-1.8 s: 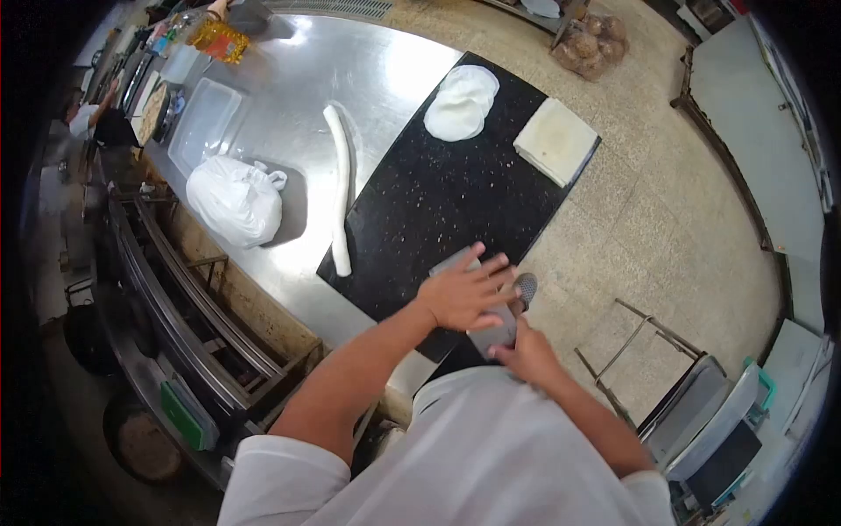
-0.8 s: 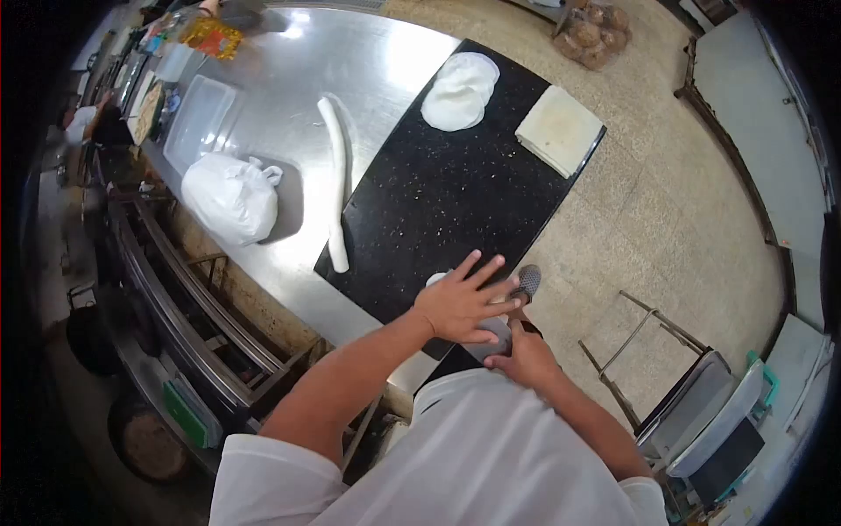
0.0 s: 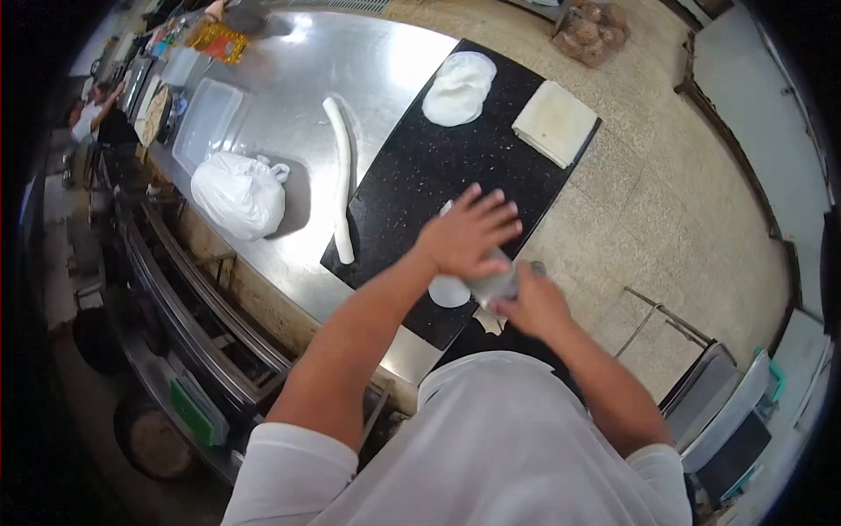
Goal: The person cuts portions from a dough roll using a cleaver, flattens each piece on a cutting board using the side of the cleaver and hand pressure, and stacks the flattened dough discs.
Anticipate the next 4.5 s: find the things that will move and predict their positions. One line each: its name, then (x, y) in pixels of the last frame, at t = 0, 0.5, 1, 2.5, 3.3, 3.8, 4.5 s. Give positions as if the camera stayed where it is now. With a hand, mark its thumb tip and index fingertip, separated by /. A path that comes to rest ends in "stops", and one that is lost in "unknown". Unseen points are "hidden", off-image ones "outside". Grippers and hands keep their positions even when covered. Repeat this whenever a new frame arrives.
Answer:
steel cleaver: (489, 276) (488, 284) (493, 289) (503, 242) (447, 301) (535, 230) (374, 264)
white dough piece: (449, 287) (449, 292) (451, 291) (455, 278) (432, 297) (441, 114) (441, 114)
left hand: (503, 268)/(515, 228) (506, 270)/(515, 229) (508, 276)/(519, 236) (519, 238)/(523, 183) (436, 278)/(433, 265) (424, 134)/(407, 120) (345, 262)/(332, 259)
right hand: (500, 306)/(523, 267) (498, 315)/(522, 281) (499, 313)/(520, 284) (512, 272)/(537, 249) (473, 322)/(482, 300) (570, 271)/(575, 253) (424, 293)/(417, 282)

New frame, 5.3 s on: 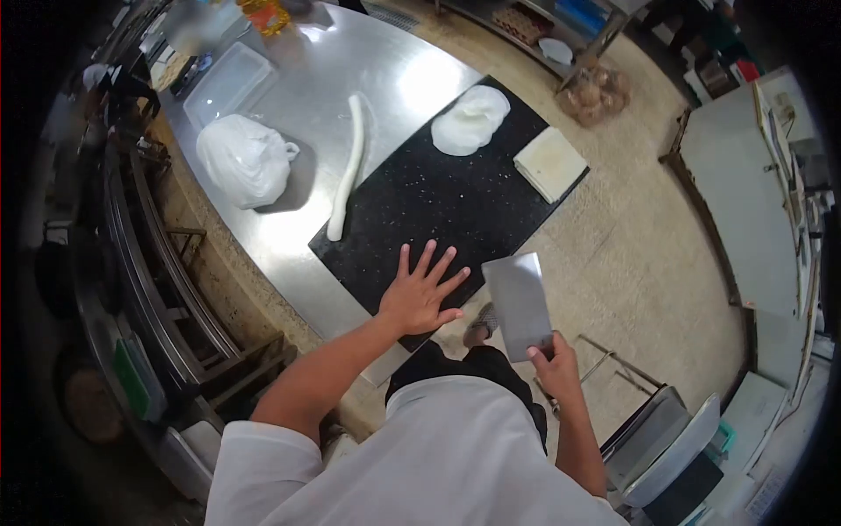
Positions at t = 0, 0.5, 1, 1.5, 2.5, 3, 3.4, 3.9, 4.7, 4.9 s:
steel cleaver: (520, 309) (465, 326) (463, 317) (451, 312) (452, 323) (457, 317) (471, 273) (481, 278) (473, 328) (478, 340)
white dough piece: hidden hidden (425, 306) (417, 302) (420, 302) (422, 303) (427, 289) (427, 289) (427, 300) (432, 282)
left hand: (461, 305)/(465, 266) (473, 306)/(483, 264) (483, 292)/(494, 248) (466, 298)/(482, 260) (469, 305)/(486, 272) (475, 298)/(490, 263) (488, 261)/(499, 224) (500, 263)/(513, 225) (464, 291)/(441, 272) (435, 275)/(429, 267)
right hand: (529, 348)/(539, 347) (476, 344)/(486, 335) (470, 326)/(481, 311) (458, 335)/(477, 316) (458, 344)/(482, 317) (463, 339)/(487, 315) (471, 301)/(495, 278) (487, 299)/(507, 277) (470, 368)/(494, 350) (483, 388)/(502, 372)

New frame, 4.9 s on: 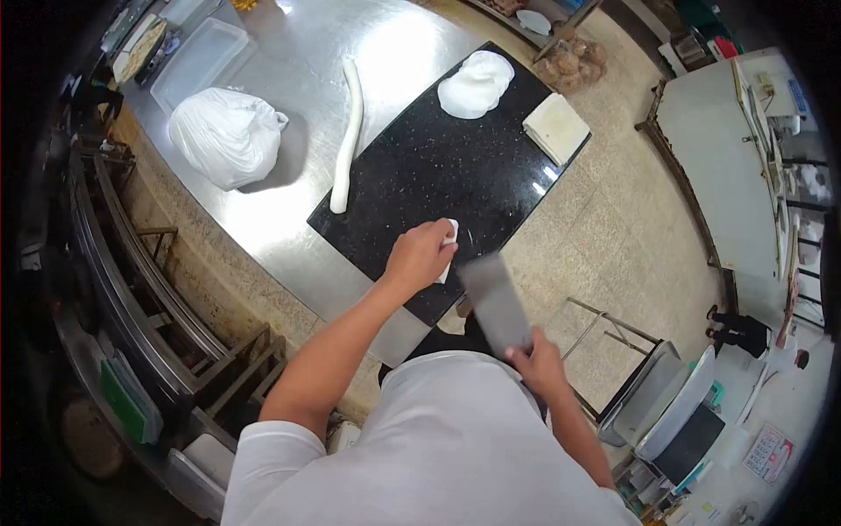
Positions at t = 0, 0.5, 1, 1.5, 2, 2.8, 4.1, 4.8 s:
steel cleaver: (497, 306) (454, 293) (543, 220) (487, 220) (390, 270) (583, 168) (495, 243) (487, 299)
long dough roll: (352, 134) (352, 134) (352, 134) (367, 141) (366, 168) (357, 168) stops
white dough piece: (448, 250) (451, 244) (461, 110) stops
white dough piece: hidden hidden hidden hidden (357, 257) hidden (461, 256) (446, 240)
left hand: (454, 241)/(447, 233) (448, 225)/(446, 212) (404, 142)/(378, 122) (373, 208)/(355, 205) (365, 257)/(351, 257) unknown
right hand: (508, 355)/(523, 337) (480, 308)/(484, 286) (567, 253)/(570, 245) (515, 270)/(517, 259) (438, 296)/(440, 291) (589, 195)/(580, 206) (499, 272)/(515, 250) (487, 318)/(504, 293)

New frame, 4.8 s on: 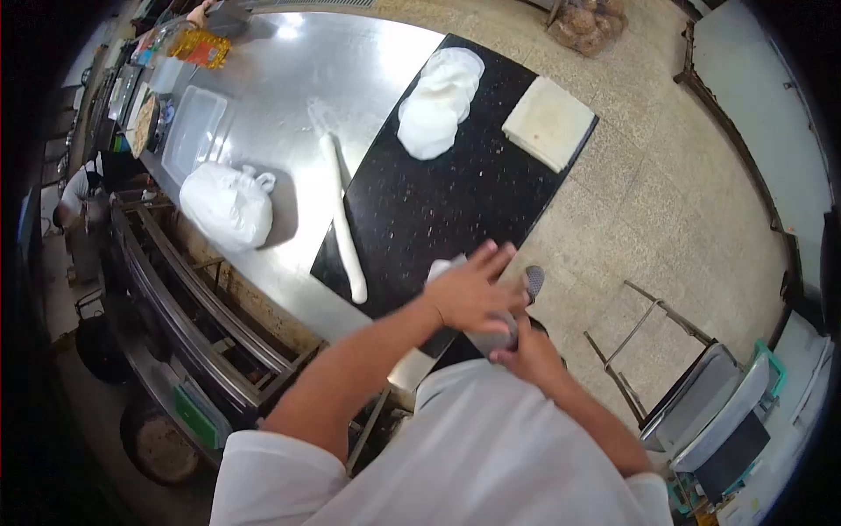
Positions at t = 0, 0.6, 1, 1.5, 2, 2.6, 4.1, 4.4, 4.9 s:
steel cleaver: (488, 331) (501, 311) (495, 328) (500, 331) (504, 324) (505, 301) (462, 289) (504, 269) (535, 243)
white dough piece: (442, 274) (439, 272) (446, 272) (446, 272) (446, 270) (455, 298) (433, 303) (437, 233) (419, 133)
left hand: (502, 323)/(519, 287) (514, 309)/(528, 271) (512, 329)/(528, 292) (516, 328)/(534, 291) (520, 314)/(531, 272) (518, 299)/(531, 254) (429, 298)/(430, 300) (434, 221)/(422, 219) (394, 220)/(375, 210)
right hand: (492, 348)/(514, 319) (503, 333)/(529, 298) (499, 351)/(521, 320) (505, 345)/(527, 312) (507, 336)/(523, 305) (509, 323)/(532, 295) (505, 300)/(507, 274) (551, 283)/(545, 255) (569, 281)/(575, 263)

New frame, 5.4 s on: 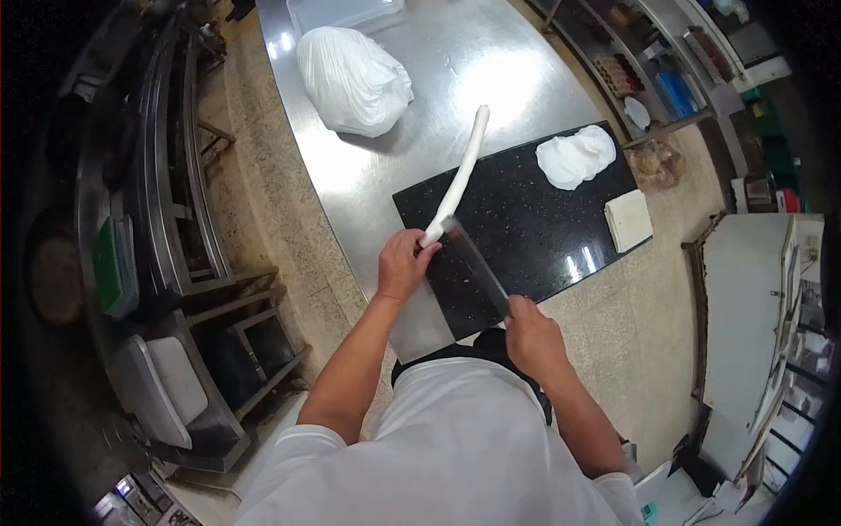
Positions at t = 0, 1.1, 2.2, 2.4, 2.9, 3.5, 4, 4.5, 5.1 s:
steel cleaver: (478, 267) (635, 245) (526, 306) (521, 305) (525, 305) (513, 337) (516, 338) (512, 336) (529, 335)
white dough piece: (428, 239) hidden (490, 295) (488, 293) (492, 294) (488, 273) stops
left hand: (434, 244)/(419, 237) (543, 304)/(558, 271) (539, 304)/(558, 284) (542, 301)/(565, 278) (547, 298)/(566, 272) (536, 336)/(550, 312) (535, 333)/(553, 308) (536, 328)/(554, 301) (549, 336)/(567, 311)
right hand: (509, 321)/(513, 307) (632, 269)/(621, 274) (524, 328)/(545, 310) (515, 333)/(536, 318) (519, 334)/(541, 319) (510, 355)/(533, 332) (513, 358)/(533, 339) (508, 358)/(530, 337) (519, 356)/(538, 340)

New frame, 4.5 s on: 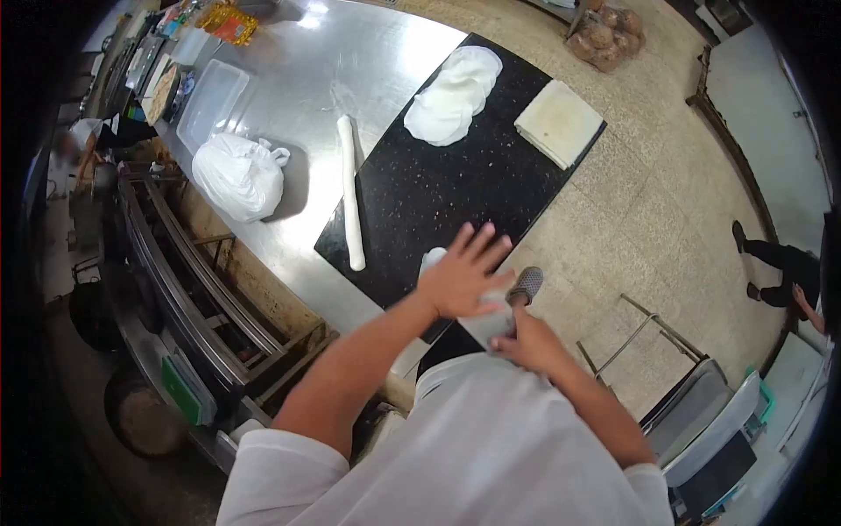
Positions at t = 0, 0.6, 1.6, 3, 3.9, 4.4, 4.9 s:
steel cleaver: (481, 320) (502, 310) (495, 315) (569, 154) (434, 289) (575, 150) (473, 322)
white dough piece: (432, 263) (438, 267) (448, 289) (426, 131) stops
left hand: (500, 304)/(510, 264) (520, 305)/(534, 267) (492, 275)/(466, 255) (364, 255)/(343, 256) (357, 280)/(349, 275) (496, 281)/(497, 235) (485, 307)/(496, 267)
right hand: (491, 341)/(512, 308) (503, 334)/(525, 306) (496, 356)/(521, 339) (568, 187)/(567, 194) (473, 328)/(478, 309) (580, 190)/(573, 197) (483, 326)/(495, 312)

